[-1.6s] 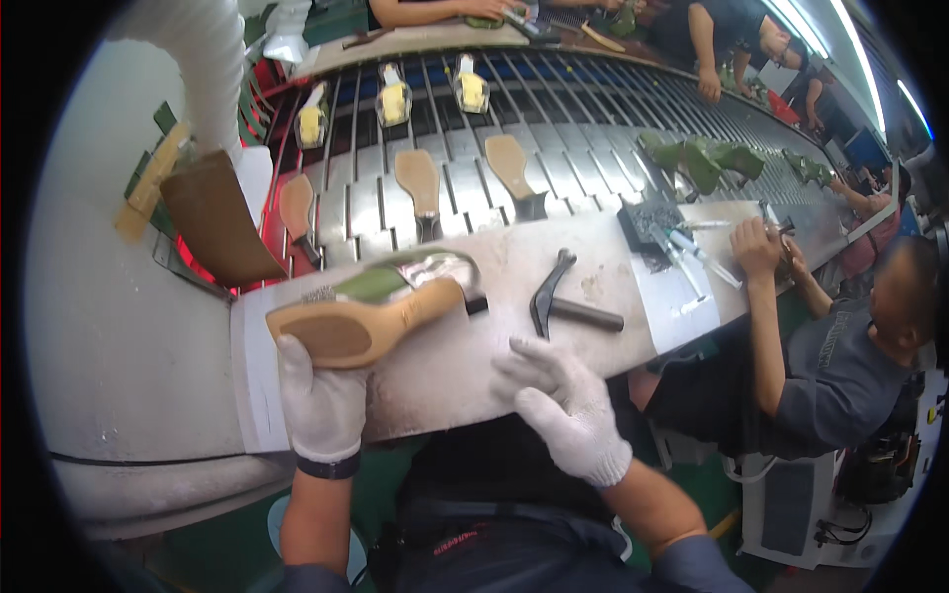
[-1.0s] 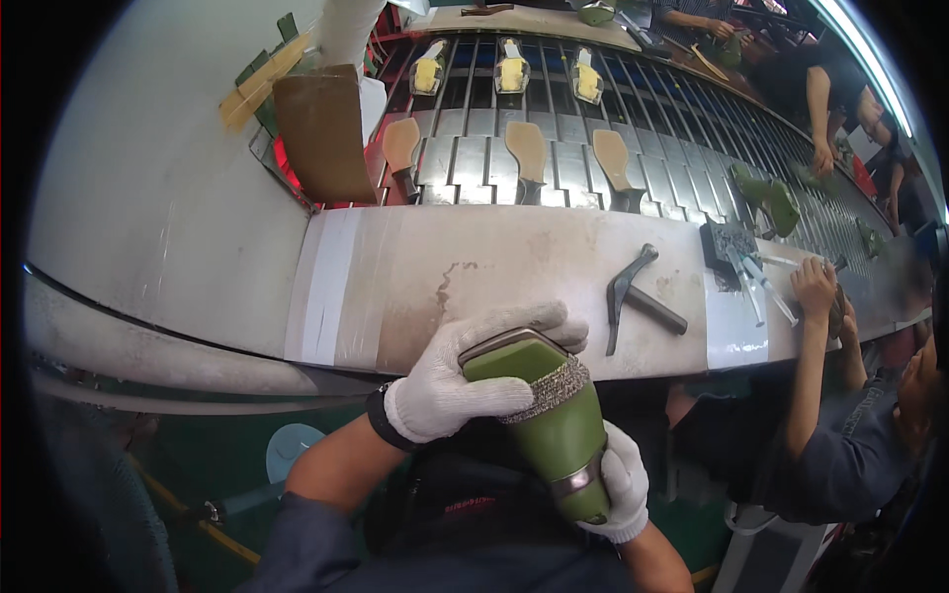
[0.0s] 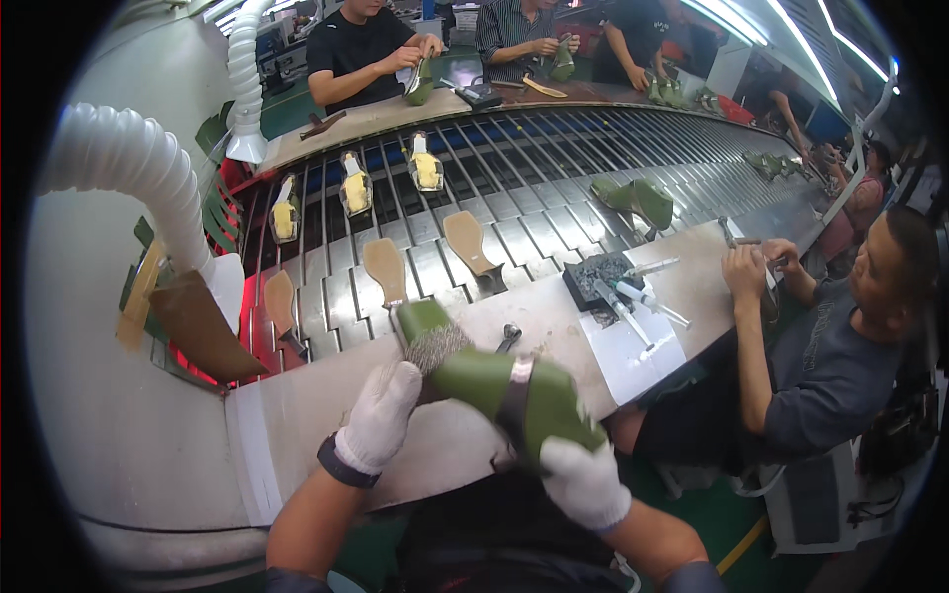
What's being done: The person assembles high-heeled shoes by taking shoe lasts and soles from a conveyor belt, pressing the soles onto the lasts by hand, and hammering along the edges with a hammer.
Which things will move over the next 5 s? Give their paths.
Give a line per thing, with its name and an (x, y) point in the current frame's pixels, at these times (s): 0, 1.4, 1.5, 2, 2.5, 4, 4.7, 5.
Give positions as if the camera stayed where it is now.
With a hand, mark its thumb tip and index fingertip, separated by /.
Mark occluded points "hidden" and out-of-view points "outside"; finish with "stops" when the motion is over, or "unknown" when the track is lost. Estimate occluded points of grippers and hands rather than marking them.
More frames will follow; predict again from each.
green shoe last with attached tan sole: (497, 388) (521, 216) stops
tan sole with metallic heel: (472, 248) (517, 312) (515, 311) (512, 304) (516, 319) (461, 371) (461, 511) (390, 481)
green shoe last with glittery strap upper: (426, 163) (426, 163) (426, 163) (416, 158) (338, 334) (324, 409) (356, 442) (322, 422)
left hand: (417, 369)/(440, 338) (441, 232)/(416, 197) (440, 205)/(404, 178) (431, 176)/(390, 155) (347, 391)/(289, 326) (277, 345)/(284, 311) (352, 411)/(358, 351) (298, 445)/(357, 371)
right hand: (538, 443)/(521, 395) (547, 349)/(527, 334) (542, 353)/(523, 340) (533, 373)/(511, 345) (492, 365)/(488, 353) (487, 431)/(487, 409) (457, 522)/(431, 500) (404, 496)/(386, 492)

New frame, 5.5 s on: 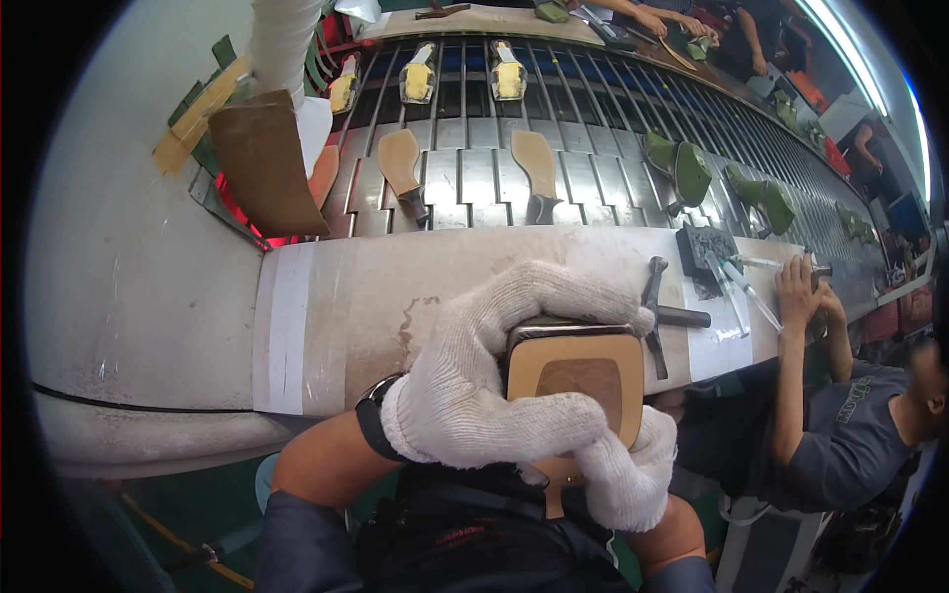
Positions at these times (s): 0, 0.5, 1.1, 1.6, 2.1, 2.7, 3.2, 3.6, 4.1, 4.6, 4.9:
tan sole with metallic heel: (574, 400) (588, 384) (614, 320) (606, 323) (521, 422) (403, 404) (400, 392) (556, 370) (468, 358) (425, 335) (420, 333)
green shoe last with glittery strap upper: (564, 331) (544, 314) (546, 325) (543, 293) (516, 347) (434, 336) (434, 327) (530, 338) (429, 341) (398, 319) (395, 316)
left hand: (596, 423)/(612, 296) (581, 388)/(624, 271) (572, 181)/(625, 192) (568, 283)/(598, 198) (463, 364)/(466, 326) (377, 311)/(364, 293) (374, 310)/(365, 280) (438, 231)/(490, 231) (451, 231)/(478, 251) (375, 211)/(472, 268) (370, 214)/(468, 268)
right hand: (573, 423)/(536, 415) (595, 403)/(547, 393) (633, 311)/(584, 311) (623, 322)/(577, 327) (510, 447)/(509, 450) (447, 449)/(470, 432) (433, 425)/(467, 431) (647, 306)/(644, 240) (496, 368)/(510, 305) (451, 365)/(452, 335) (441, 352)/(443, 319)

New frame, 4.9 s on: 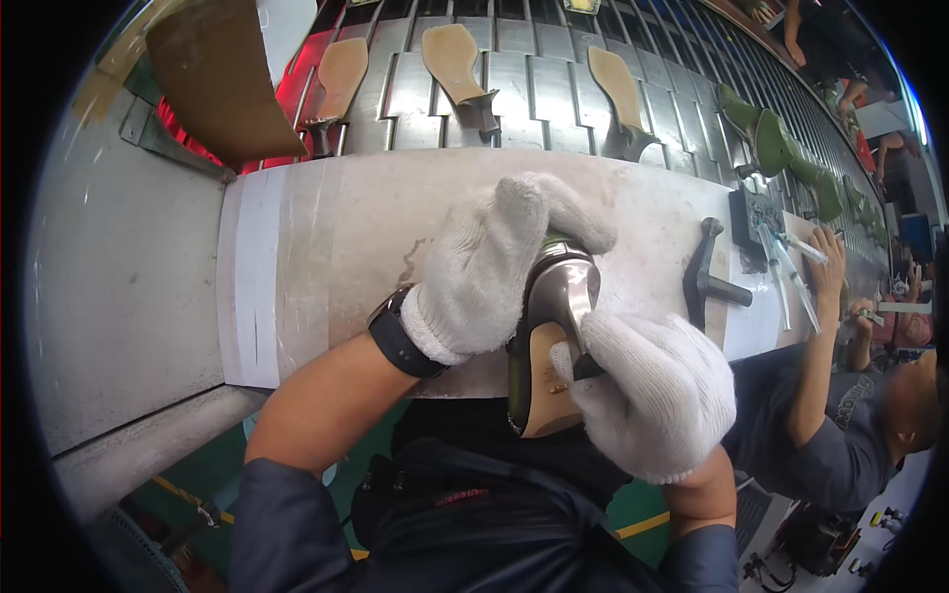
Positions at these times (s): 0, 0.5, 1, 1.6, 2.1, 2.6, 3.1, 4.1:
tan sole with metallic heel: (552, 348) (541, 370) (584, 352) (587, 363) (582, 356) (547, 319) (535, 350) (574, 325)
green shoe last with glittery strap upper: (525, 334) (502, 352) (541, 354) (543, 360) (538, 366) (513, 348) (515, 299) (548, 289)
left hand: (497, 167)/(591, 240) (547, 214)/(575, 225) (609, 178)/(622, 204) (617, 192)/(623, 214) (628, 208)/(625, 217) (508, 296)/(476, 205) (503, 359)/(491, 257) (536, 333)/(518, 229)
right hand: (565, 363)/(581, 329) (554, 306)/(557, 254) (587, 315)/(594, 319) (565, 284)/(585, 261) (559, 376)/(602, 345) (549, 353)/(585, 284) (583, 323)/(585, 306) (588, 316)/(587, 229)

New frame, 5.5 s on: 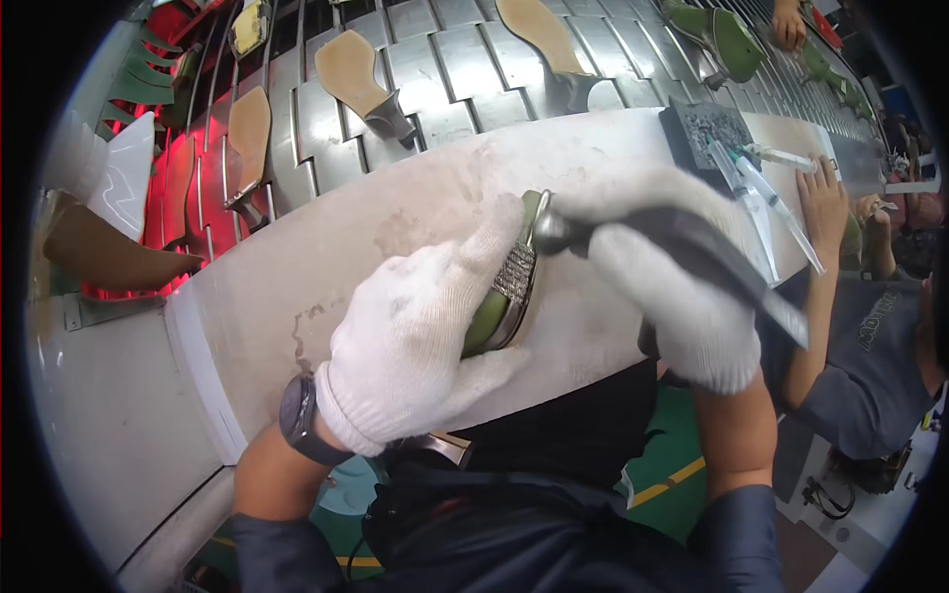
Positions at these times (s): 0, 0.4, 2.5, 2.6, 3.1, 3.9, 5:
tan sole with metallic heel: (522, 319) (511, 322) (490, 317) (482, 304) (425, 518) (431, 459) (404, 371)
green shoe last with glittery strap upper: (497, 296) (500, 299) (463, 289) (451, 284) (378, 513) (342, 419) (347, 366)
black cobbler's hammer: (667, 249) (615, 302) (622, 338) (632, 223) (656, 556) outside (461, 566)
left hand: (504, 339)/(504, 188) (490, 346)/(495, 206) (486, 337)/(457, 243) (478, 331)/(445, 245) (468, 519)/(423, 483) (436, 480)/(427, 468) (426, 447)/(413, 445)
right hand: (599, 235)/(569, 204) (576, 324)/(559, 269) (550, 287)/(531, 252) (582, 173)/(552, 162) (583, 497)/(562, 443) outside (445, 539)/(461, 533)

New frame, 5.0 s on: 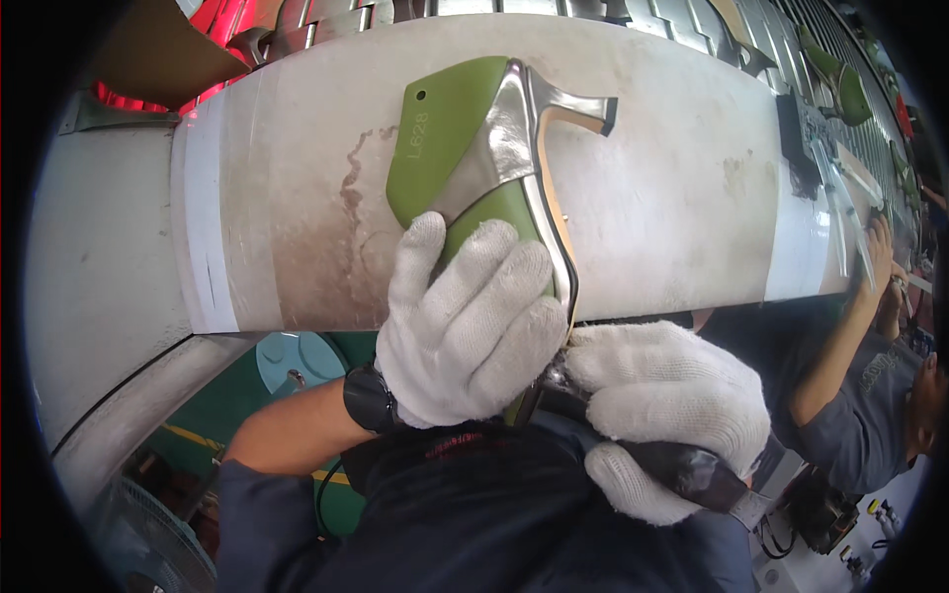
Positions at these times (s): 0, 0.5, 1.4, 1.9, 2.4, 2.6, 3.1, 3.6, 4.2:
tan sole with metallic heel: (556, 215) (557, 218) (588, 258) (544, 224) (560, 276) (554, 276) (544, 273) (606, 185) outside
green shoe last with glittery strap upper: (477, 193) (484, 187) (496, 214) (470, 191) (496, 263) (493, 263) (485, 262) (401, 177) outside
black cobbler's hammer: (660, 457) (680, 401) (667, 139) (686, 155) (786, 392) (679, 359) (642, 406) (672, 191) (672, 191)
left hand: (539, 321)/(547, 307) (539, 315)/(553, 308) (566, 377)/(583, 345) (540, 321)/(537, 328) (508, 285)/(575, 226) (522, 287)/(578, 232) (525, 294)/(575, 220) (371, 190)/(509, 74) unknown
right hand: (602, 431)/(613, 425) (618, 413)/(642, 354) (609, 139)/(611, 141) (615, 187)/(591, 174) (815, 421)/(803, 315) (679, 367)/(682, 309) (627, 410)/(636, 341) (540, 323)/(666, 238) outside

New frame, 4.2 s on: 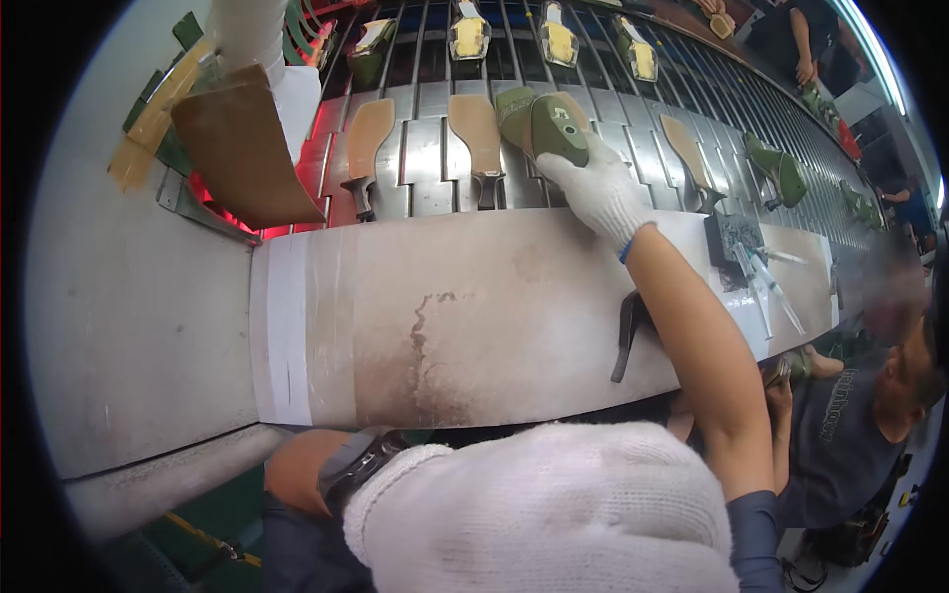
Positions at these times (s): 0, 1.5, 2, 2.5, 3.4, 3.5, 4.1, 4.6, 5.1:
tan sole with metallic heel: (690, 157) (613, 45) (659, 236) (534, 277) (520, 271) (524, 276) (576, 422) (478, 441) (444, 457)
green shoe last with glittery strap upper: (638, 52) (620, 38) (540, 192) (392, 223) (410, 250) (410, 252) (433, 304) (432, 359) (421, 384)
left hand: outside (554, 331)/(563, 293) (537, 311)/(561, 291) (419, 262)/(410, 203) (392, 240)/(439, 192) (389, 244)/(438, 193) (394, 300)/(438, 167) (435, 453)/(479, 269) (469, 527)/(481, 330)
right hand: (553, 147)/(572, 134) (622, 64)/(647, 47) (621, 251)/(586, 256) (516, 254)/(526, 247) (524, 331)/(536, 319) (540, 351)/(552, 331) (561, 427)/(536, 417) (462, 466)/(440, 450) (454, 480)/(439, 458)

